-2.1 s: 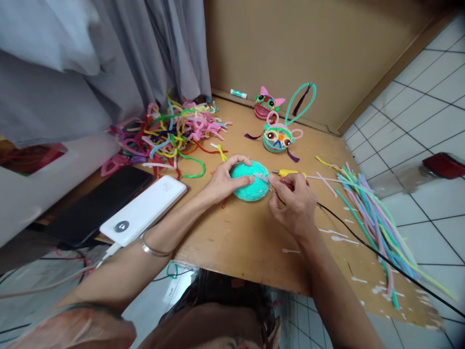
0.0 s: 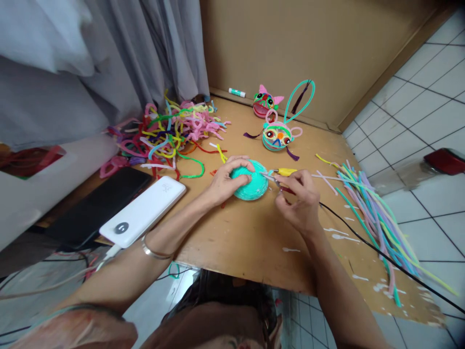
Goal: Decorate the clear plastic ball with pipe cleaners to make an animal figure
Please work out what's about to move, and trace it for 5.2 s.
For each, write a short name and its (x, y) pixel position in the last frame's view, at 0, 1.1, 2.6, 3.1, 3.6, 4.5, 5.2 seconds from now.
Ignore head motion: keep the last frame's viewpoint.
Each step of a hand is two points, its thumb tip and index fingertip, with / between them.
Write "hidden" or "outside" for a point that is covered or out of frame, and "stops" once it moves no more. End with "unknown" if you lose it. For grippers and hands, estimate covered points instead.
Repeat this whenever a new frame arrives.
red-handled scissors: (279, 183) hidden hidden (294, 199) (294, 199) (294, 199) (278, 190)
right hand: (283, 192)/(274, 178) (273, 189)/(256, 178) (272, 190)/(254, 180) (271, 193)/(262, 172) (266, 192)/(254, 175) (303, 188)/(304, 181) (277, 184)/(268, 182)

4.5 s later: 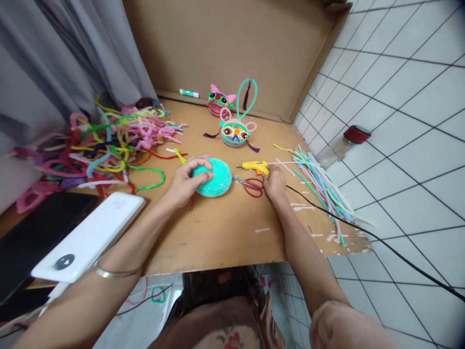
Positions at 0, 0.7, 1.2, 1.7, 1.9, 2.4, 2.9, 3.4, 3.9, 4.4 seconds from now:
red-handled scissors: (250, 185) (237, 179) (237, 180) (240, 182) (242, 185) hidden hidden hidden hidden hidden
right hand: (266, 174)/(266, 168) (241, 175)/(234, 176) (241, 177)/(237, 179) (247, 171)/(243, 173) (246, 185)/(249, 184) (215, 162)/(211, 143) (215, 169)/(210, 149) stops

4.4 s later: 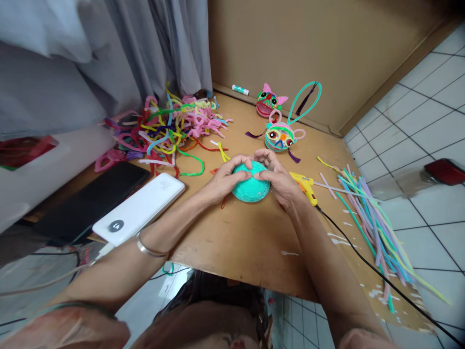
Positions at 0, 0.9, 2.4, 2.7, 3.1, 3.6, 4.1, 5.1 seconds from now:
plastic ball with teal pipe cleaner covering: (251, 181) (250, 181) (252, 179) (251, 181) (252, 181) (259, 172) (264, 182) (250, 170)
left hand: (250, 177)/(249, 171) (251, 175)/(249, 169) (253, 170)/(241, 171) (252, 172)/(239, 171) (253, 173)/(242, 165) (253, 173)/(251, 155) (263, 208)/(258, 159) unknown

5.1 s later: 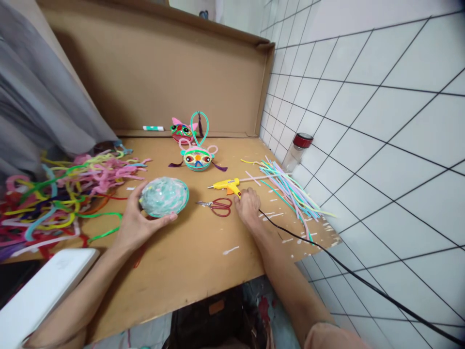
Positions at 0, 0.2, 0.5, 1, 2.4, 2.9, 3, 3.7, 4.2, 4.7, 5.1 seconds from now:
plastic ball with teal pipe cleaner covering: (167, 198) (165, 198) (162, 195) (161, 191) (203, 186) (203, 189) (203, 189) (194, 188) (200, 184) (187, 181) (194, 183)
yellow hot glue gun: (228, 186) (231, 184) (237, 174) (249, 184) (247, 187) stops
right hand: (237, 195)/(241, 195) (240, 195)/(243, 193) (247, 190)/(250, 188) (259, 193)/(261, 191) unknown

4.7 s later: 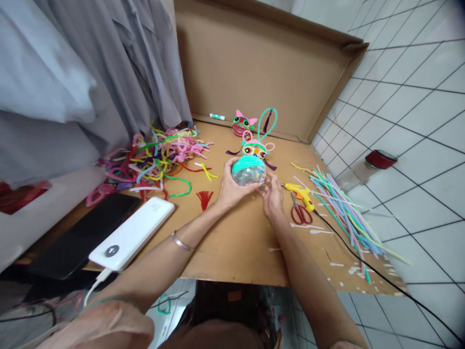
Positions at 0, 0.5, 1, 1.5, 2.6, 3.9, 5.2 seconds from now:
plastic ball with teal pipe cleaner covering: (248, 172) (254, 175) stops
left hand: (259, 187)/(239, 160) (259, 189)/(246, 162) (254, 184)/(250, 167) (252, 182)/(248, 166) (253, 185)/(248, 166) (256, 185)/(248, 167) (251, 181)/(246, 168)
right hand: (274, 174)/(265, 172) (268, 175)/(267, 171) (273, 177)/(267, 178) (273, 180)/(269, 182) (277, 181)/(271, 181) unknown

